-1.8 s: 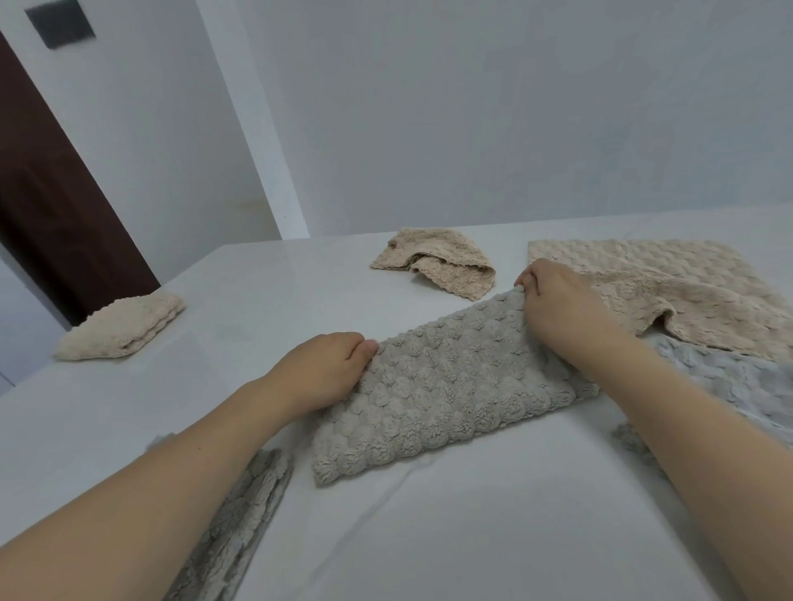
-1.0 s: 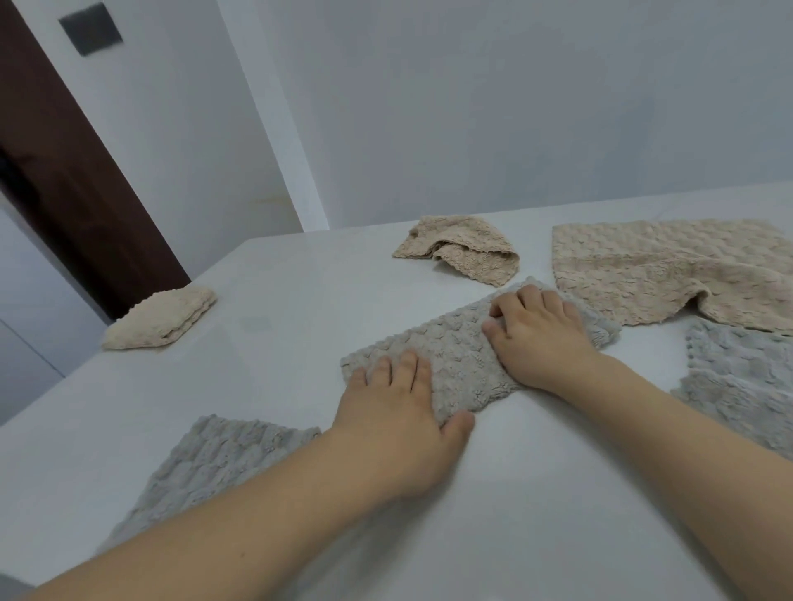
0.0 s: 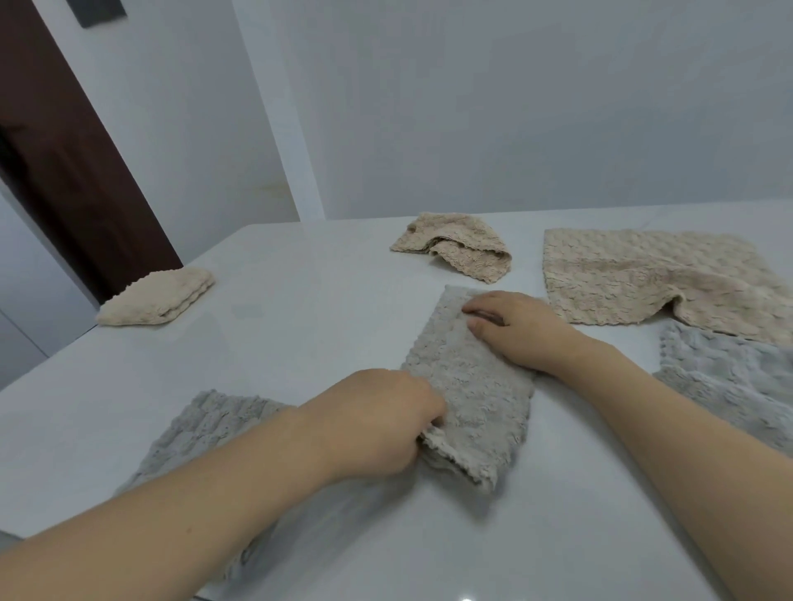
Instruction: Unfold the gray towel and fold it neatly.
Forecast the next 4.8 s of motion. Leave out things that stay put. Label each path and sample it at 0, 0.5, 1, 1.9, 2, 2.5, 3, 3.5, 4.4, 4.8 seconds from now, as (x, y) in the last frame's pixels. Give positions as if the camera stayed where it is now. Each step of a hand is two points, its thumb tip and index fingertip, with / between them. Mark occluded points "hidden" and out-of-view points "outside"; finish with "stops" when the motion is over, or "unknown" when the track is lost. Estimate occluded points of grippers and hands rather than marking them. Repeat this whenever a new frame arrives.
gray textured towel: (471, 384) (485, 398) (478, 361) (476, 359) (475, 359) (478, 332) (473, 343) (486, 340) (468, 331) (472, 322)
left hand: (409, 421)/(439, 416) (415, 440)/(437, 414) (467, 335)/(459, 328) (460, 307)/(451, 305) (457, 308)/(444, 308) (447, 309)/(429, 336) (424, 326)/(419, 336) (491, 347)/(478, 341) (492, 357)/(489, 368) (504, 338)/(489, 356)
right hand: (470, 314)/(462, 304) (487, 301)/(474, 312) (510, 251)/(507, 314) (489, 309)/(494, 302) (480, 304)/(495, 306) (493, 280)/(512, 294) (482, 293)/(492, 298) (483, 299)/(492, 301) (490, 294)/(497, 298) (493, 282)/(499, 293)

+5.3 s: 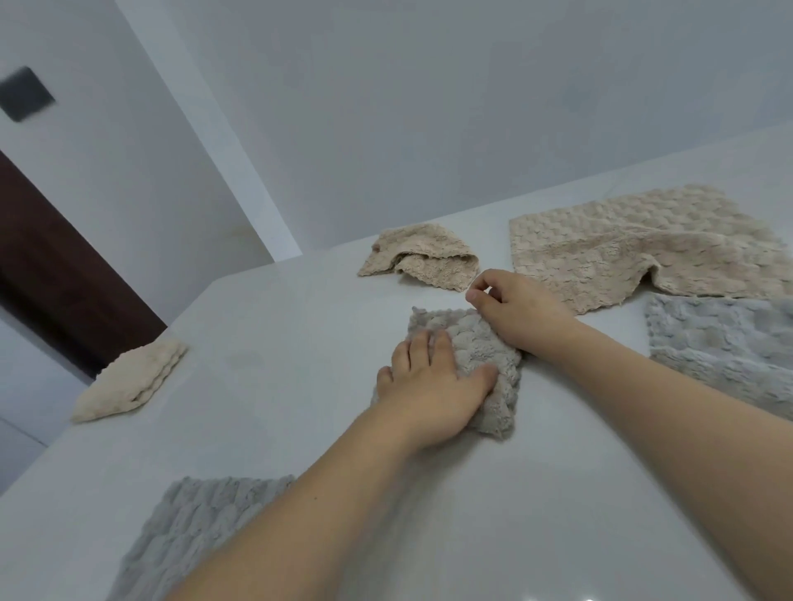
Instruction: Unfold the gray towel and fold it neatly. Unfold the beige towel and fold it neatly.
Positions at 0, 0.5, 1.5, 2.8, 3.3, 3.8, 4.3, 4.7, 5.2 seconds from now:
gray textured towel: (468, 359) (462, 347) (432, 341) (402, 345) (282, 335) (303, 262) (321, 261) (312, 259) (312, 259)
beige textured towel: (421, 254) (421, 254) (421, 254) (421, 254) (421, 254) (421, 254) (421, 254) (421, 254) (426, 295)
left hand: (488, 361)/(443, 327) (429, 292)/(412, 304) (375, 302)/(371, 301) (355, 305)/(339, 304) (229, 312)/(223, 304) (267, 256)/(270, 255) (295, 258)/(305, 255) (351, 247)/(347, 255) (355, 257)/(360, 256)
right hand: (469, 287)/(471, 297) (477, 251)/(477, 273) (453, 275)/(463, 279) (433, 274)/(435, 292) (332, 274)/(340, 306) (331, 231)/(339, 239) (343, 240)/(349, 240) (374, 231)/(366, 236) (369, 234)/(381, 245)

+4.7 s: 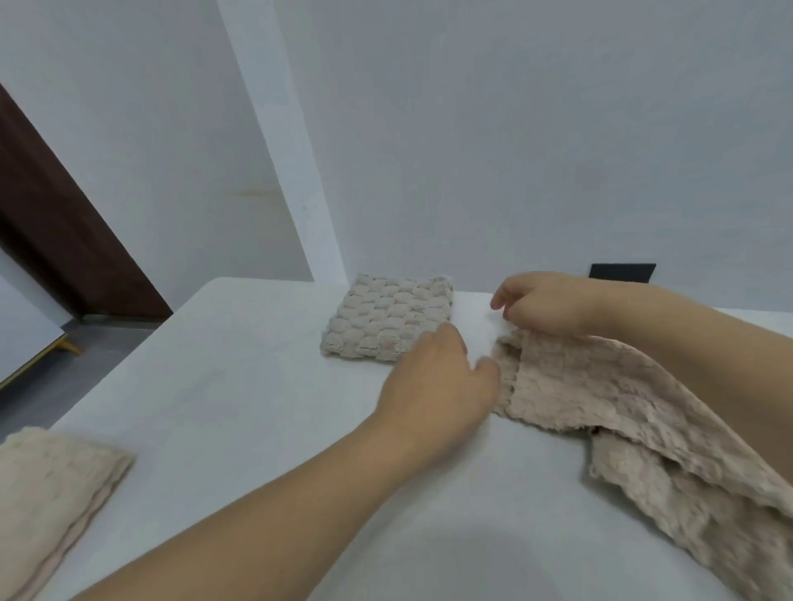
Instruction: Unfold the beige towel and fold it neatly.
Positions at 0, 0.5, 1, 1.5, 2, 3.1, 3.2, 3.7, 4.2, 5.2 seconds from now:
beige textured towel: (644, 434) (674, 575) hidden hidden outside outside stops
left hand: (485, 356)/(468, 358) (517, 415)/(525, 412) unknown
right hand: (517, 313)/(490, 307) (567, 383)/(568, 393) unknown

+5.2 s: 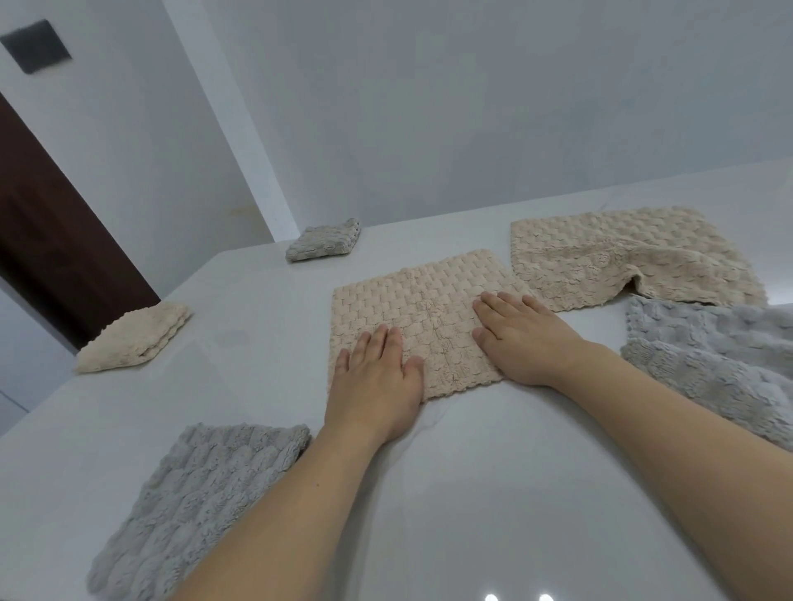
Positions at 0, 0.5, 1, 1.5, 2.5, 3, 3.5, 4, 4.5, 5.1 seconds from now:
beige textured towel: (434, 325) (434, 325) (434, 325) (434, 325) (423, 318) (402, 294) (418, 330) (404, 325) stops
left hand: (413, 352)/(395, 321) (384, 278)/(385, 275) (387, 293)/(382, 275) (406, 329)/(401, 299) (364, 362)/(371, 361) (301, 207)/(285, 199) (332, 270)/(331, 280) (382, 280)/(376, 265) (356, 281)/(335, 267) (363, 308)/(347, 285)
right hand: (476, 325)/(477, 295) (446, 262)/(442, 252) (437, 275)/(437, 257) (442, 312)/(446, 283) (498, 361)/(487, 349) (516, 61)/(508, 86) (452, 219)/(450, 221) (408, 271)/(404, 256) (424, 257)/(423, 237) (438, 275)/(434, 257)

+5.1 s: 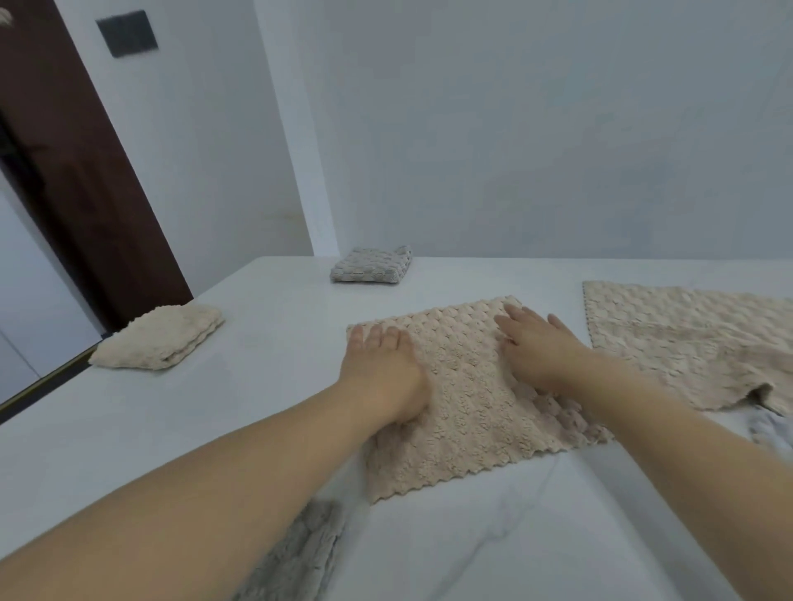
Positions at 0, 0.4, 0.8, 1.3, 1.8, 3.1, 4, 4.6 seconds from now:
left hand: (417, 355)/(400, 324) (451, 384)/(429, 350) (481, 397)/(448, 358) (435, 412)/(408, 388) (430, 334)/(419, 313) (454, 359)/(433, 331) (407, 359)/(377, 337) (470, 396)/(438, 358)
right hand: (506, 332)/(500, 308) (498, 361)/(497, 333) (489, 351)/(486, 324) (514, 353)/(516, 326) (511, 353)/(512, 325) (490, 313)/(491, 295) (534, 353)/(534, 326) (491, 356)/(487, 325)

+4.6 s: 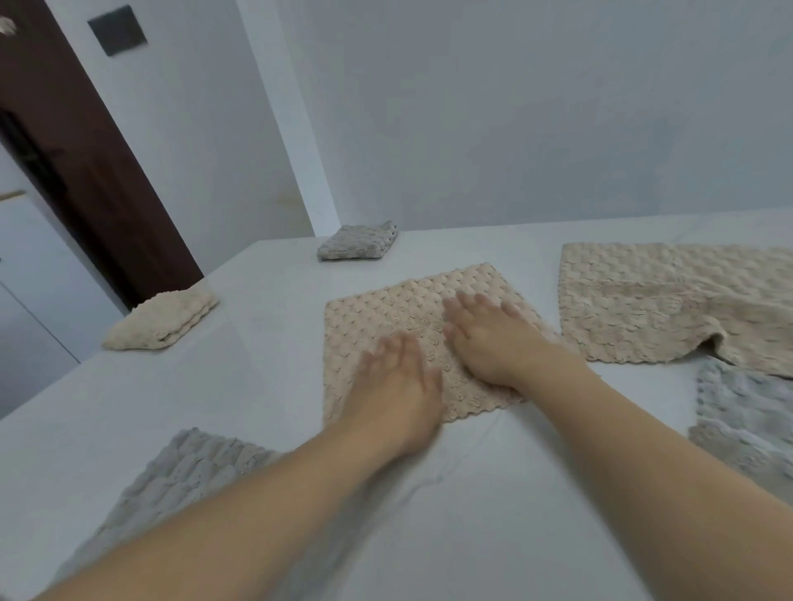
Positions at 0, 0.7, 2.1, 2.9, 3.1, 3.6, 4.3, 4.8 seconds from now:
beige textured towel: (434, 341) (434, 341) (434, 341) (434, 341) (434, 341) (431, 371) (436, 345) (436, 343)
left hand: (426, 360)/(401, 327) (363, 304)/(354, 291) (343, 268)/(360, 268) (341, 313)/(332, 293) (372, 373)/(367, 358) (353, 404)/(338, 402) (370, 314)/(361, 320) (363, 305)/(354, 310)
right hand: (452, 322)/(453, 293) (459, 284)/(462, 267) (441, 266)/(437, 256) (465, 298)/(477, 278) (442, 334)/(443, 322) (550, 391)/(550, 403) (508, 289)/(507, 292) (495, 291)/(499, 290)

